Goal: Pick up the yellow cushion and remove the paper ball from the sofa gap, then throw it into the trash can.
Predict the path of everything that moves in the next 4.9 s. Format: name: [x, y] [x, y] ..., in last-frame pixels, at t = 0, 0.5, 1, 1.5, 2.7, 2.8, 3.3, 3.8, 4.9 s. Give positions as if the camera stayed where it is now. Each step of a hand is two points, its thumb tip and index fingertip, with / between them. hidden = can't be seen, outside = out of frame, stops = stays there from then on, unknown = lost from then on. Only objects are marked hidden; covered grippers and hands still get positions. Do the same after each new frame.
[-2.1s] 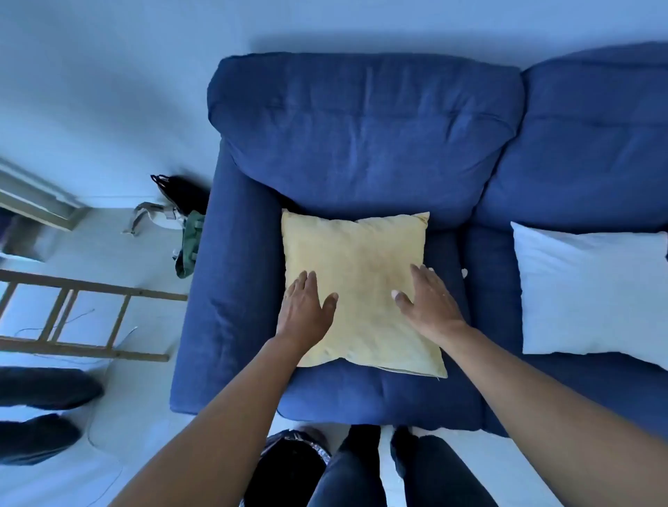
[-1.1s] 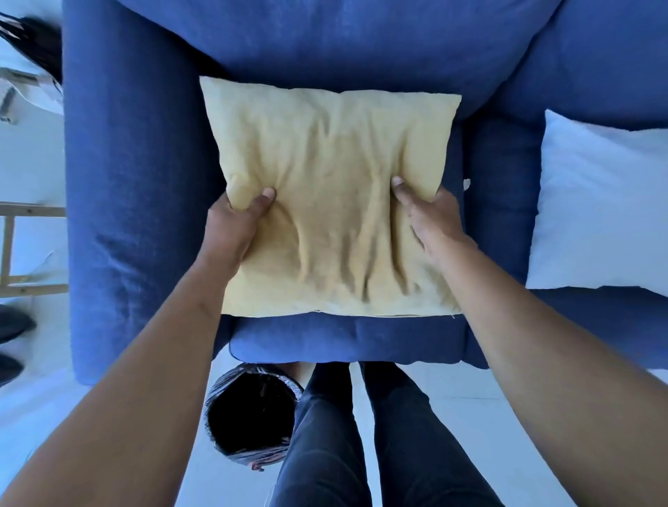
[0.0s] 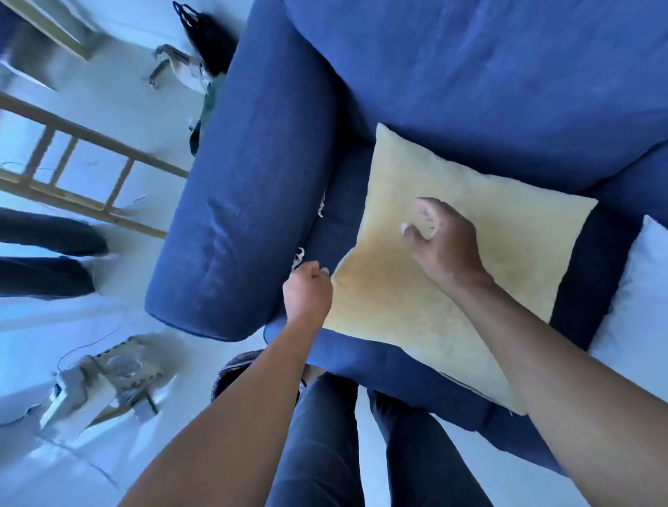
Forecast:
crumpled white paper ball: [299, 256] [299, 256] [304, 259] [309, 260] [278, 382] [278, 399] [260, 410] [277, 388] [277, 388]
crumpled white paper ball: [322, 205] [322, 205] [322, 205] [324, 201] [280, 359] [274, 379] [248, 437] [240, 427] hidden
left hand: [316, 273]/[315, 283] [303, 250]/[299, 262] [301, 255]/[302, 255] [304, 256]/[304, 255] [251, 411]/[255, 409] [249, 436]/[253, 433] [230, 458]/[239, 457] [242, 466]/[244, 458] [257, 411]/[249, 382]
right hand: [401, 226]/[408, 205] [332, 222]/[335, 206] [325, 217]/[334, 194] [324, 202]/[328, 201] [284, 357]/[280, 364] [277, 381]/[272, 389] [246, 438]/[244, 437] [239, 426]/[240, 425] [331, 366]/[325, 330]

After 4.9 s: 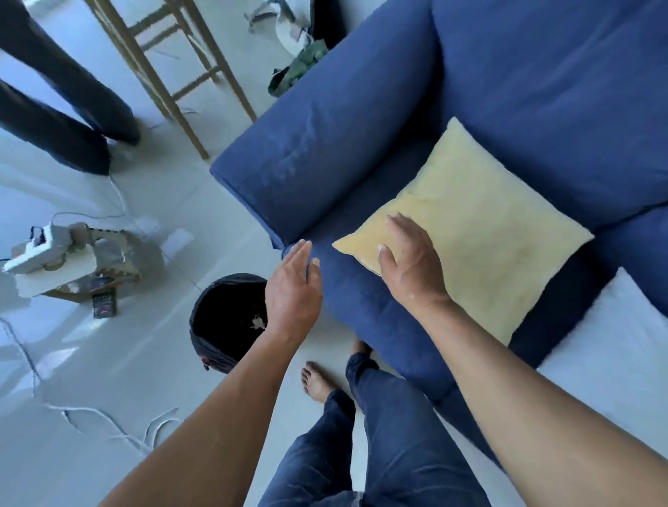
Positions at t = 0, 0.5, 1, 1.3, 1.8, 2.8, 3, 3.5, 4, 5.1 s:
yellow cushion: [475, 235] [475, 235] [475, 235] [450, 249] [423, 261] [447, 248] stops
crumpled white paper ball: hidden hidden hidden hidden [471, 163] [471, 163] [466, 161] [467, 167] [495, 150] [343, 219]
crumpled white paper ball: hidden hidden hidden hidden [502, 198] [502, 198] [502, 198] [498, 198] [509, 192] [407, 207]
left hand: [312, 259]/[307, 241] [446, 196]/[441, 177] [459, 204]/[443, 189] [463, 193]/[427, 194] [432, 204]/[414, 201] [468, 167]/[457, 167] [458, 165]/[455, 170] [465, 166]/[457, 172] [482, 152]/[489, 157] [325, 231]/[330, 231]
right hand: [385, 248]/[389, 220] [509, 229]/[529, 205] [507, 244]/[536, 240] [531, 235]/[534, 261] [503, 254]/[511, 271] [492, 203]/[508, 202] [492, 204]/[510, 203] [498, 196]/[498, 201] [512, 195]/[504, 204] [402, 211]/[395, 225]

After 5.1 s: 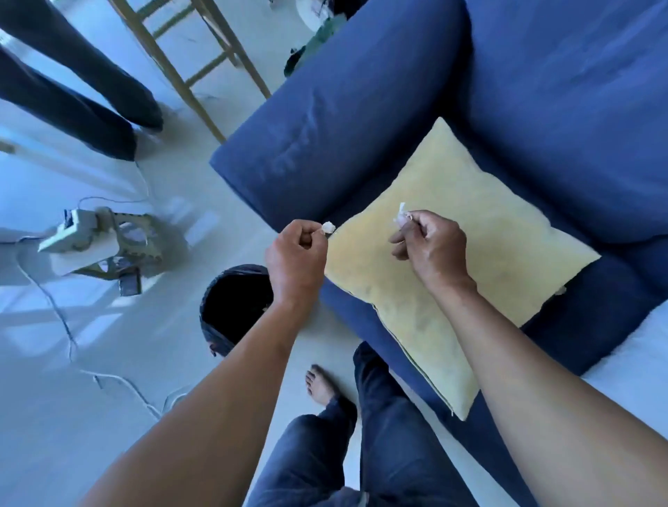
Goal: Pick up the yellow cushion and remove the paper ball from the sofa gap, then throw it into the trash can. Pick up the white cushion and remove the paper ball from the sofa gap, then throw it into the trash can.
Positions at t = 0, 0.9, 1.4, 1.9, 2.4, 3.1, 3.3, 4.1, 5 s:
crumpled white paper ball: [328, 228] [229, 328] [215, 329] hidden hidden hidden hidden hidden hidden
crumpled white paper ball: [403, 215] [255, 312] [250, 312] hidden hidden hidden hidden hidden hidden
crumpled white paper ball: hidden hidden hidden hidden hidden [515, 347] [515, 347] [515, 347] [541, 351]
crumpled white paper ball: [562, 291] [562, 291] [562, 291] [562, 291] [562, 291] [562, 291] [562, 291] [562, 291] [569, 309]
left hand: [310, 240]/[315, 240] [229, 340]/[234, 340] [214, 352]/[216, 345] [224, 326]/[220, 307] [390, 343]/[386, 300] [588, 401]/[587, 369] [564, 392]/[562, 374] [513, 344]/[510, 342] [537, 350]/[543, 352]
right hand: [397, 220]/[389, 235] [259, 314]/[257, 318] [250, 308]/[246, 302] [274, 310]/[278, 282] [456, 348]/[487, 314] [653, 425]/outside [633, 404]/[660, 383] [561, 334]/[579, 320] [567, 312]/[562, 309]

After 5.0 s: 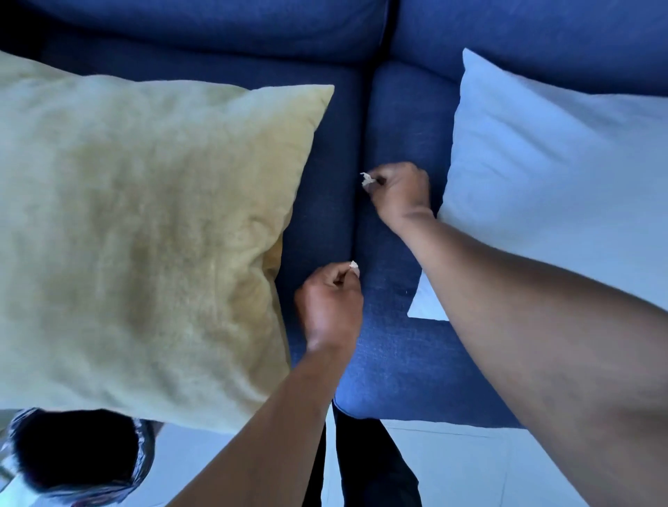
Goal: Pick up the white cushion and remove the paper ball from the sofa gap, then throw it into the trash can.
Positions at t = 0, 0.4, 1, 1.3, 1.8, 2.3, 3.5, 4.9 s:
white cushion: [564, 204] [564, 204] [564, 204] [564, 204] [564, 204] [564, 204] [564, 204] [501, 213]
crumpled white paper ball: [354, 268] [325, 285] outside outside outside hidden hidden hidden
crumpled white paper ball: [367, 181] [375, 209] [2, 474] outside outside hidden hidden hidden
left hand: [349, 270]/[358, 268] [317, 285]/[328, 283] outside outside outside outside unknown
right hand: [371, 186]/[365, 185] [377, 215]/[366, 216] [26, 459]/[25, 454] outside outside outside outside outside

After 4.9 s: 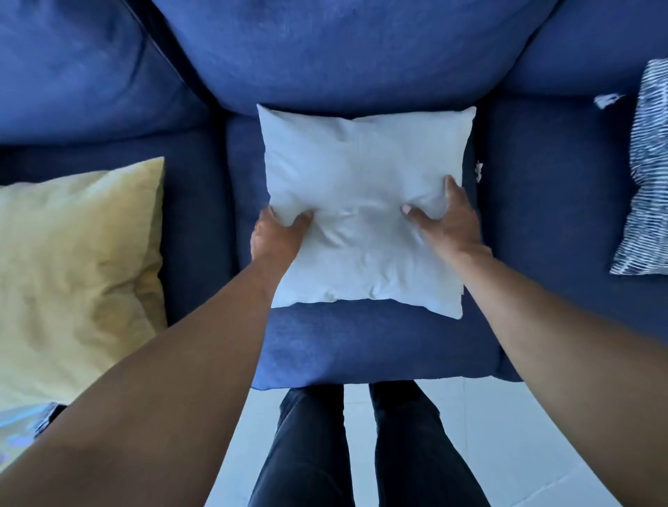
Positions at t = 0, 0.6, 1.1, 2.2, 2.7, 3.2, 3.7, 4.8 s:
white cushion: [363, 209] [367, 239] [364, 267] [360, 249] stops
crumpled white paper ball: hidden [316, 128] [316, 128] [316, 128] [323, 132] [328, 138] [321, 147] [121, 254]
crumpled white paper ball: hidden [384, 130] [384, 130] [384, 130] [384, 130] [376, 134] [379, 137] [286, 186]
left hand: [312, 207]/[288, 213] [305, 242]/[292, 244] [308, 254]/[275, 234] [325, 133]/[313, 134] [317, 136]/[317, 130] [319, 139]/[322, 137] [311, 154]/[322, 152] [171, 224]/[180, 218]
right hand: [404, 208]/[447, 179] [419, 232]/[449, 207] [419, 245]/[448, 211] [374, 153]/[399, 125] [375, 135]/[381, 121] [383, 144]/[375, 142] [384, 142]/[385, 140] [292, 185]/[279, 187]

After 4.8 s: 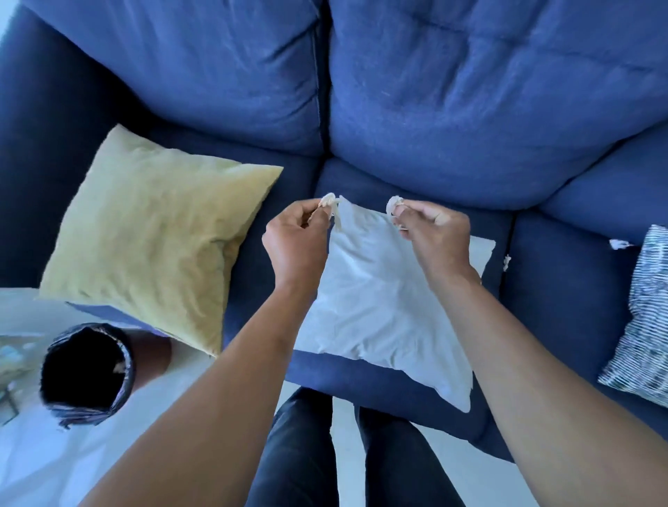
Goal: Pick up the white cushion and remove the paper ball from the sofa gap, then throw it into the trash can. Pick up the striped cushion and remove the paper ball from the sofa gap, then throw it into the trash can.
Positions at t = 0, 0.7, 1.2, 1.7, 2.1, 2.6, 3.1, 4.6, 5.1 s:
crumpled white paper ball: [329, 203] outside outside outside [6, 420] outside hidden hidden hidden
crumpled white paper ball: [396, 208] [74, 343] outside [8, 390] [34, 387] hidden hidden hidden hidden
left hand: [325, 203]/[331, 202] [4, 397]/[23, 395] outside outside [5, 423]/[10, 421] outside outside outside/[344, 463] outside/[530, 416]
right hand: [399, 208]/[391, 207] [77, 343]/[68, 344] outside [10, 389]/[8, 387] [49, 371]/[42, 370] outside outside outside outside

